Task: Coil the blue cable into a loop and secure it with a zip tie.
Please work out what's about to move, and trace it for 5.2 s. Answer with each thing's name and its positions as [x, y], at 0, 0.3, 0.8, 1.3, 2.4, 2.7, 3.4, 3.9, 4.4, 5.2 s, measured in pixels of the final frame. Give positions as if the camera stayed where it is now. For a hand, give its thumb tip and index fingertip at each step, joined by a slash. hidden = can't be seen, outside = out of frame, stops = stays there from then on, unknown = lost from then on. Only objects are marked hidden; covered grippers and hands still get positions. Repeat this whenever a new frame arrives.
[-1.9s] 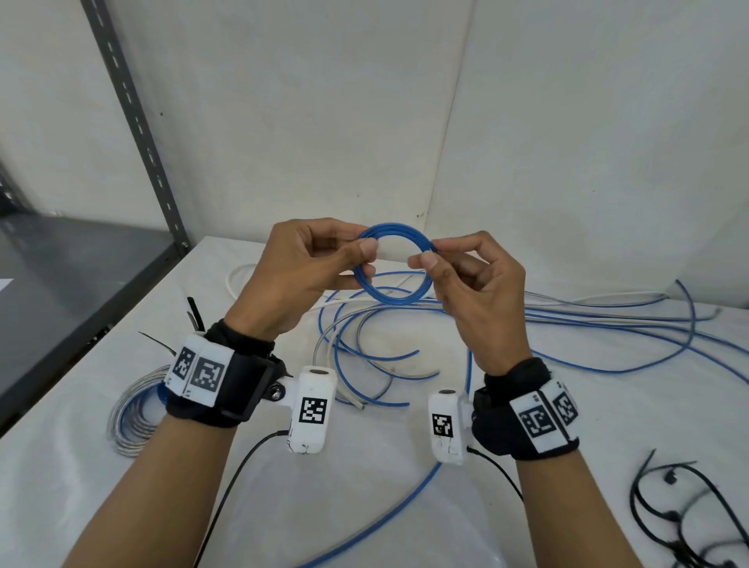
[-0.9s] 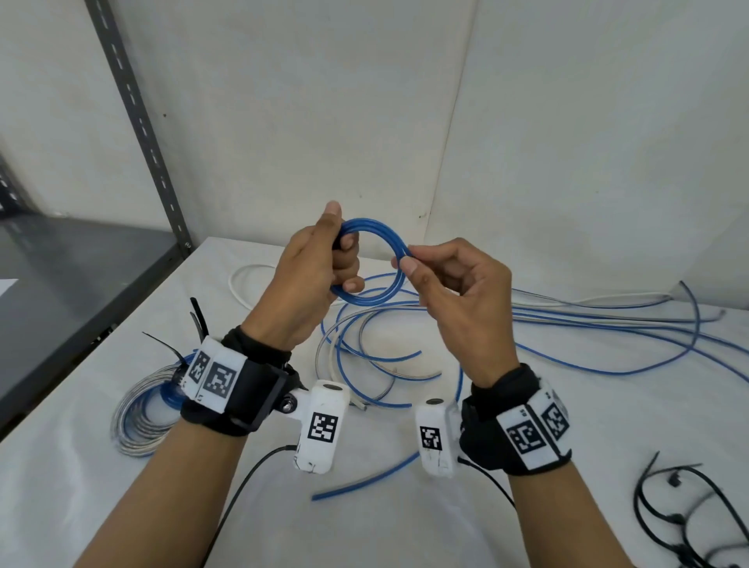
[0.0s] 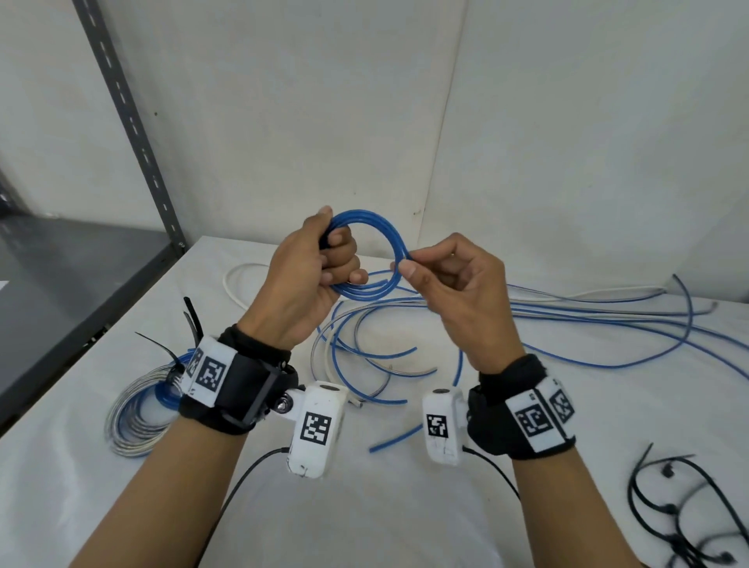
blue cable: [365, 255] [382, 260] [377, 268] [379, 257] [384, 267] [396, 298] [385, 273] [375, 317] [370, 264] [376, 273]
left hand: [331, 210]/[333, 244] [351, 229]/[362, 255] [354, 212]/[344, 254] [345, 209]/[351, 249] [353, 211]/[366, 259] [390, 280]/[396, 269] [369, 257]/[372, 249] [379, 246]/[375, 300] [330, 206]/[352, 249] [351, 216]/[351, 256]
right hand: [404, 265]/[416, 265] [422, 256]/[429, 255] [437, 254]/[442, 256] [414, 255]/[422, 258] [408, 255]/[422, 250] [414, 276]/[419, 267] [418, 266]/[416, 242] [397, 296]/[383, 271] [408, 262]/[408, 248] [420, 258]/[421, 254]

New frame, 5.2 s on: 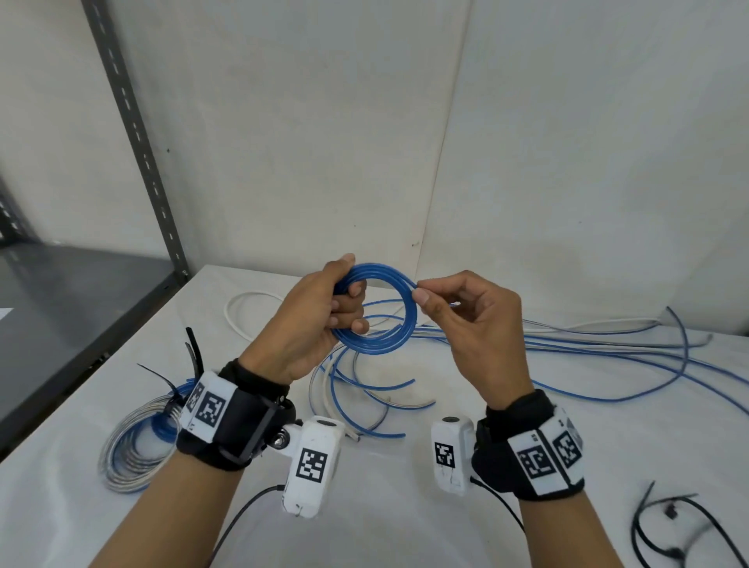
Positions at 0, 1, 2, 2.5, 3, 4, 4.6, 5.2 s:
blue cable: [374, 308] [382, 326] [504, 420] [520, 467] [487, 422] [382, 340] [389, 328] [393, 324]
black zip tie: hidden hidden hidden hidden [625, 396] [379, 309] [401, 309] [418, 317]
left hand: [351, 253]/[351, 292] [367, 275]/[373, 317] [508, 375]/[500, 405] [528, 411]/[520, 447] [479, 368]/[471, 401] [371, 295]/[387, 304] [390, 286]/[401, 290] [407, 298]/[415, 295]
right hand: [417, 294]/[418, 290] [409, 315]/[410, 296] [574, 398]/[587, 415] [621, 506]/[659, 505] [605, 387]/[611, 384] [392, 343]/[392, 336] [415, 309]/[411, 330] [421, 312]/[424, 332]

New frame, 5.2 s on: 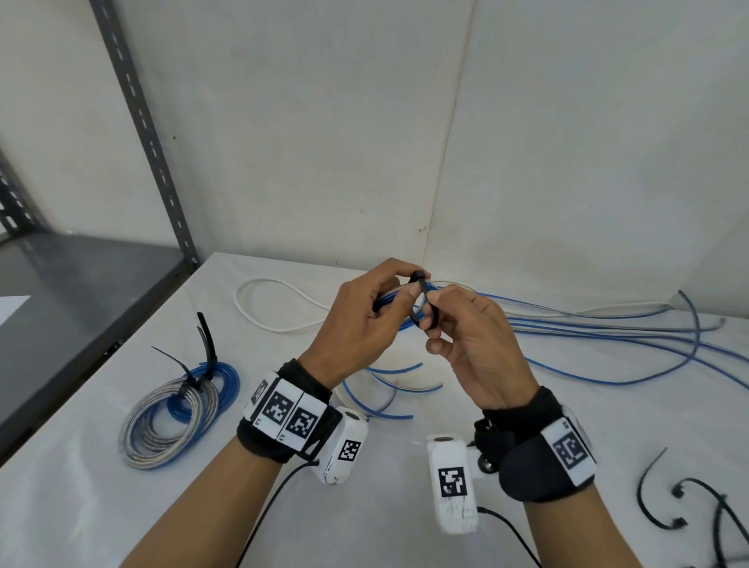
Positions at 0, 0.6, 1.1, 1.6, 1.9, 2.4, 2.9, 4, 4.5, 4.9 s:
blue cable: [401, 307] [405, 317] [455, 370] [433, 346] [444, 371] [448, 376] [444, 364] [432, 348] [371, 371] [204, 394]
black zip tie: [426, 300] [429, 299] [478, 359] [453, 337] [477, 316] [481, 310] [473, 281] [471, 278] [404, 325] [175, 365]
left hand: [414, 281]/[422, 278] [423, 289]/[423, 293] [469, 350]/[469, 352] [451, 322]/[452, 330] [452, 329]/[461, 341] [462, 331]/[452, 355] [452, 310]/[443, 341] [444, 320]/[454, 331] [360, 383]/[368, 362] [200, 496]/[192, 437]
right hand: [429, 295]/[432, 314] [435, 286]/[427, 274] [517, 263]/[510, 263] [457, 289]/[459, 305] [494, 263]/[489, 280] [501, 262]/[495, 280] [472, 268]/[455, 305] [468, 269]/[448, 307] [403, 281]/[387, 296] [202, 323]/[191, 339]

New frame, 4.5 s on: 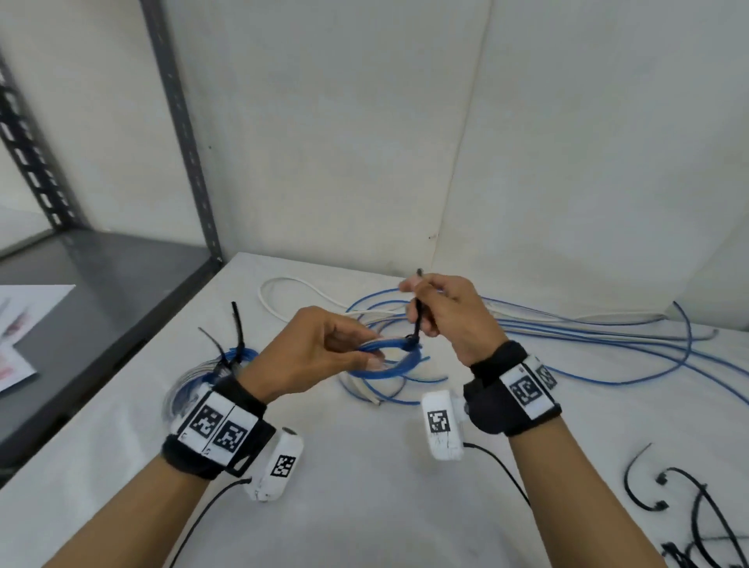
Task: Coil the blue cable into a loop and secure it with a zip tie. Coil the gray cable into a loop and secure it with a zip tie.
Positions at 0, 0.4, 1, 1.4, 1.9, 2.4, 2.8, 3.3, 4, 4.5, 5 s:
blue cable: [385, 358] [240, 371] [243, 369] [242, 363] stops
black zip tie: [418, 314] [238, 334] [231, 335] [242, 327] stops
gray cable with blue stripe: hidden hidden hidden hidden hidden [419, 319] [441, 282] [502, 228] [460, 198] [431, 274] [398, 267]
left hand: [379, 363]/[385, 345] [238, 454]/[230, 407] [252, 447]/[229, 427] [353, 382]/[345, 371] [341, 343]/[337, 331] [349, 347]/[346, 343] [354, 274]/[350, 266] [392, 253]/[390, 240] [375, 192]/[387, 204] [416, 271]/[419, 277] [353, 252]/[357, 273]
right hand: [417, 278]/[403, 291] [242, 308]/[232, 322] [216, 339]/[238, 336] [362, 353]/[375, 348] [389, 376]/[396, 368] [406, 350]/[420, 331] [500, 333]/[503, 331] [574, 201]/[547, 216] [482, 314]/[492, 274] [458, 264]/[448, 270] [435, 289]/[435, 293]

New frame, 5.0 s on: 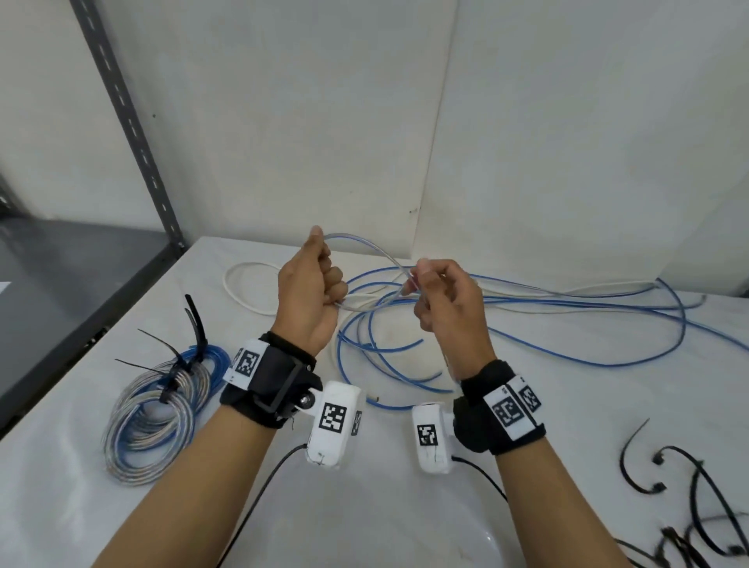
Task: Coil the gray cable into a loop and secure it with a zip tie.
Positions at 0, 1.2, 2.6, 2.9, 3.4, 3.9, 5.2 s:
gray cable with blue stripe: [372, 246] [386, 280] [399, 295] [380, 284] [393, 296] [368, 275] [388, 298]
left hand: [319, 230]/[324, 256] [356, 256]/[352, 272] [393, 288]/[394, 292] [372, 260]/[376, 264] [391, 275]/[392, 277] [370, 253]/[374, 255] [383, 255]/[372, 291]
right hand: [415, 269]/[415, 274] [425, 267]/[428, 260] [433, 270]/[430, 276] [441, 273]/[424, 273] [458, 250]/[452, 264] [401, 277]/[413, 285] [408, 288]/[420, 283]

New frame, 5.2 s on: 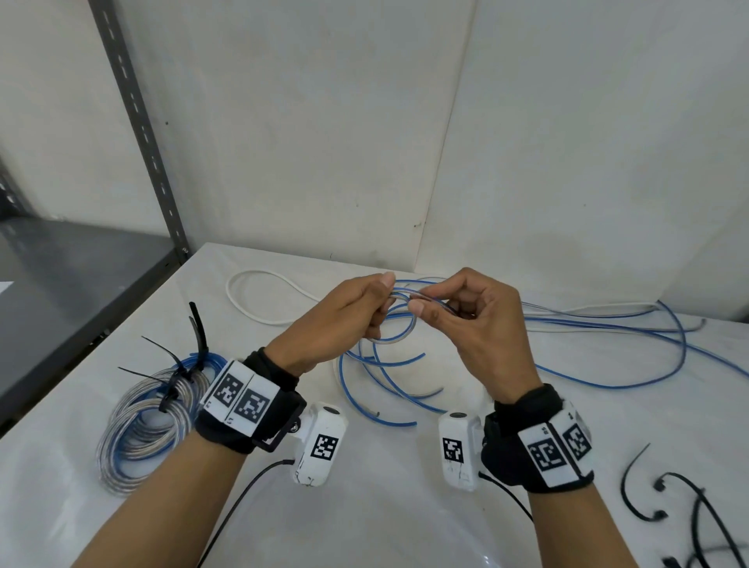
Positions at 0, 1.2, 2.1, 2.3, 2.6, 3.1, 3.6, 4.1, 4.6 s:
gray cable with blue stripe: [393, 314] [394, 312] [390, 275] [391, 311] [385, 291] [384, 280] [387, 320] [378, 277] [392, 336]
left hand: [389, 271]/[378, 307] [398, 270]/[380, 307] [367, 242]/[381, 271] [393, 273]/[384, 307] [383, 249]/[378, 276] [357, 238]/[369, 270] [390, 272]/[371, 305] [353, 233]/[357, 270] [387, 329]/[388, 322]
right hand: [413, 304]/[426, 300] [411, 308]/[421, 308] [409, 289]/[420, 285] [407, 309]/[418, 304] [414, 283]/[418, 278] [405, 289]/[414, 295] [399, 304]/[402, 298] [405, 285]/[414, 283] [410, 315]/[412, 308]

